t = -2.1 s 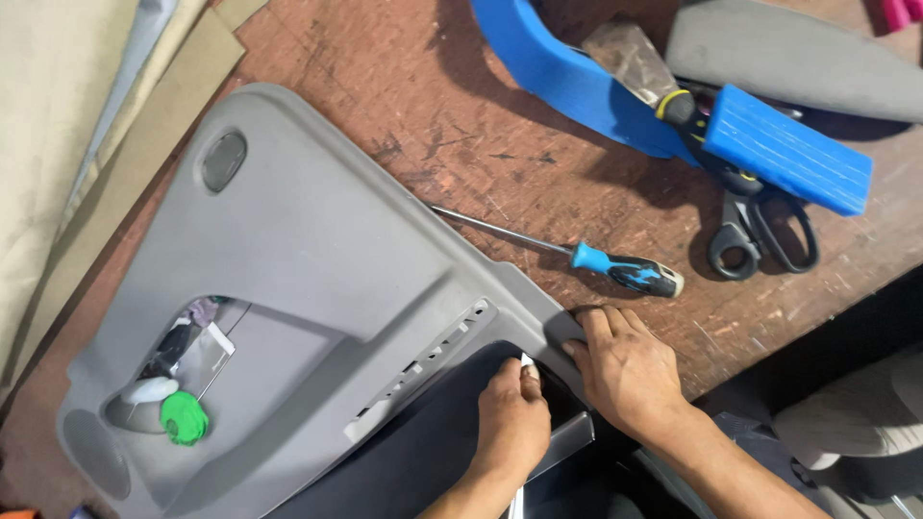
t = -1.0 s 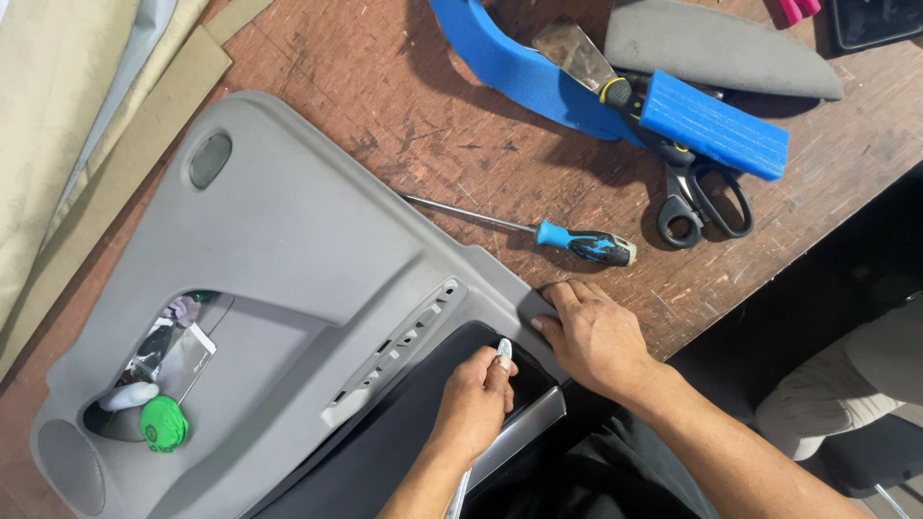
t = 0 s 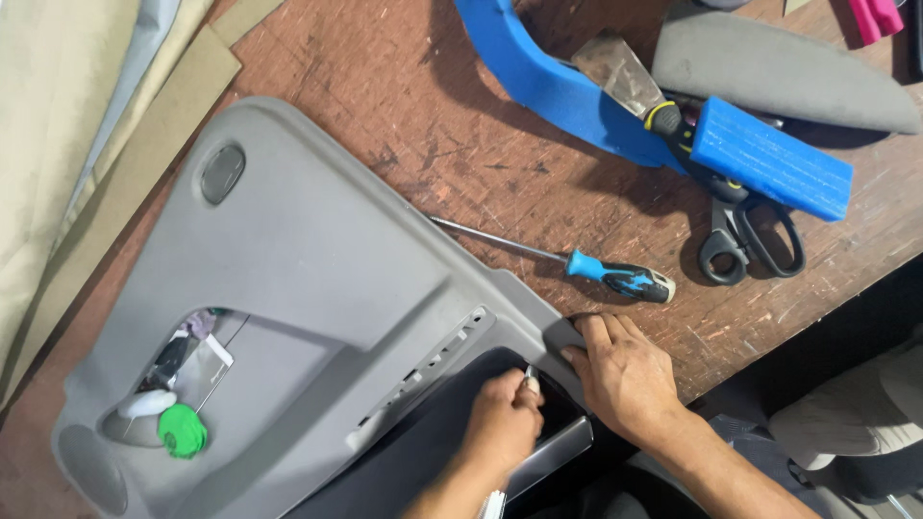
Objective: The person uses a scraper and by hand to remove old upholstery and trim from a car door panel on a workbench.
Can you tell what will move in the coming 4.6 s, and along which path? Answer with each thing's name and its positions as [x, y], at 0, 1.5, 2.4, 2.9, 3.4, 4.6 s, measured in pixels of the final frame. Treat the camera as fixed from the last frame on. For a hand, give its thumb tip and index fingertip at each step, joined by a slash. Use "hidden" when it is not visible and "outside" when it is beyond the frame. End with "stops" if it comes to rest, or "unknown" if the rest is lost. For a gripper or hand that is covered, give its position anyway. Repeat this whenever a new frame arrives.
slim metal scraper tool: [531, 381] [527, 415] [518, 366] [529, 385] [527, 380] [529, 372]
left hand: [528, 379]/[533, 391] [532, 423]/[537, 444] [518, 365]/[520, 388] [527, 388]/[530, 406] [529, 384]/[532, 406] [539, 370]/[540, 388]

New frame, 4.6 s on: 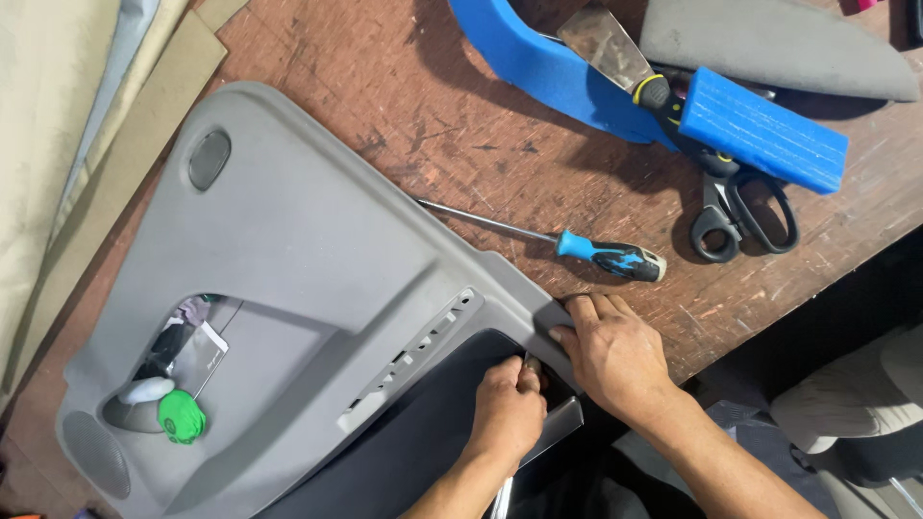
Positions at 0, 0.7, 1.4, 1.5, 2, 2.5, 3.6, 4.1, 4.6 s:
slim metal scraper tool: [525, 366] [512, 381] [535, 381] [534, 379] [540, 371] [541, 376] [530, 366] [529, 358] [529, 367]
left hand: [534, 363]/[536, 382] [517, 389]/[531, 399] [534, 384]/[541, 405] [534, 379]/[538, 401] [536, 375]/[538, 388] [537, 369]/[535, 394] [533, 365]/[537, 383] [522, 362]/[522, 388] [532, 370]/[545, 388]

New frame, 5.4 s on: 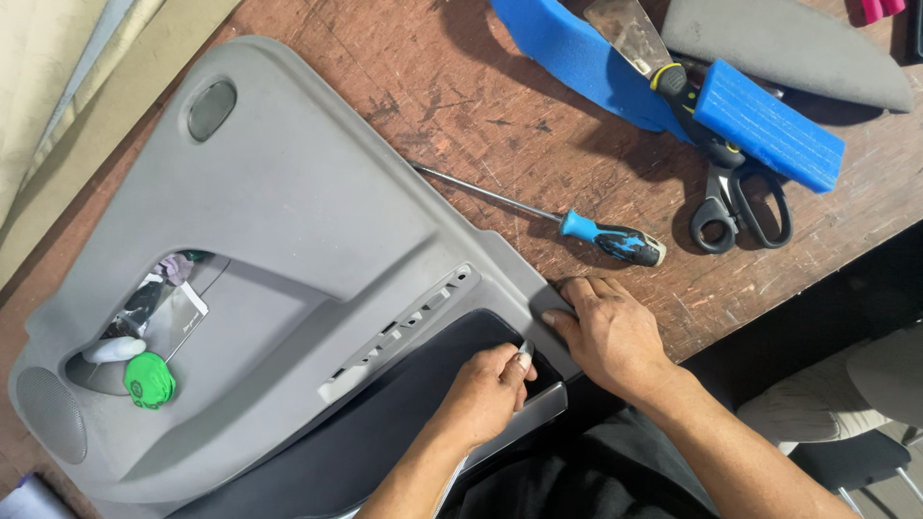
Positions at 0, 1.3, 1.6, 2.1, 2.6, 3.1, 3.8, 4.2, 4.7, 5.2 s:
slim metal scraper tool: [524, 356] [521, 352] [503, 368] [528, 358] [528, 347] [533, 356] [513, 365] [533, 361] [537, 353] [552, 356]
left hand: [523, 358]/[526, 380] [521, 354]/[522, 377] [507, 376]/[514, 387] [530, 358]/[528, 386] [525, 349]/[524, 361] [535, 354]/[537, 381] [510, 375]/[523, 392] [532, 364]/[538, 384] [533, 355]/[526, 370] [549, 353]/[551, 361]

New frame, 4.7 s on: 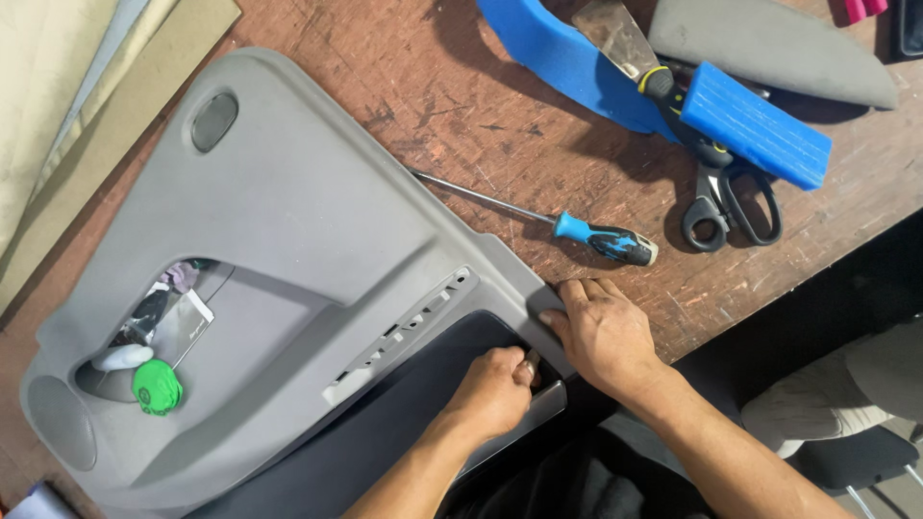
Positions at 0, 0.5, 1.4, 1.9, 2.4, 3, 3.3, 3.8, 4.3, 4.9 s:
slim metal scraper tool: [531, 362] [546, 364] [536, 375] [545, 365] [531, 364] [538, 367] [547, 370] [551, 374] [392, 370] [419, 331]
left hand: [527, 363]/[520, 378] [543, 361]/[545, 369] [534, 380]/[541, 398] [542, 366]/[539, 379] [526, 365]/[521, 392] [536, 366]/[527, 394] [546, 367]/[535, 379] [552, 379]/[535, 385] [542, 377]/[516, 391] [543, 373]/[518, 363]

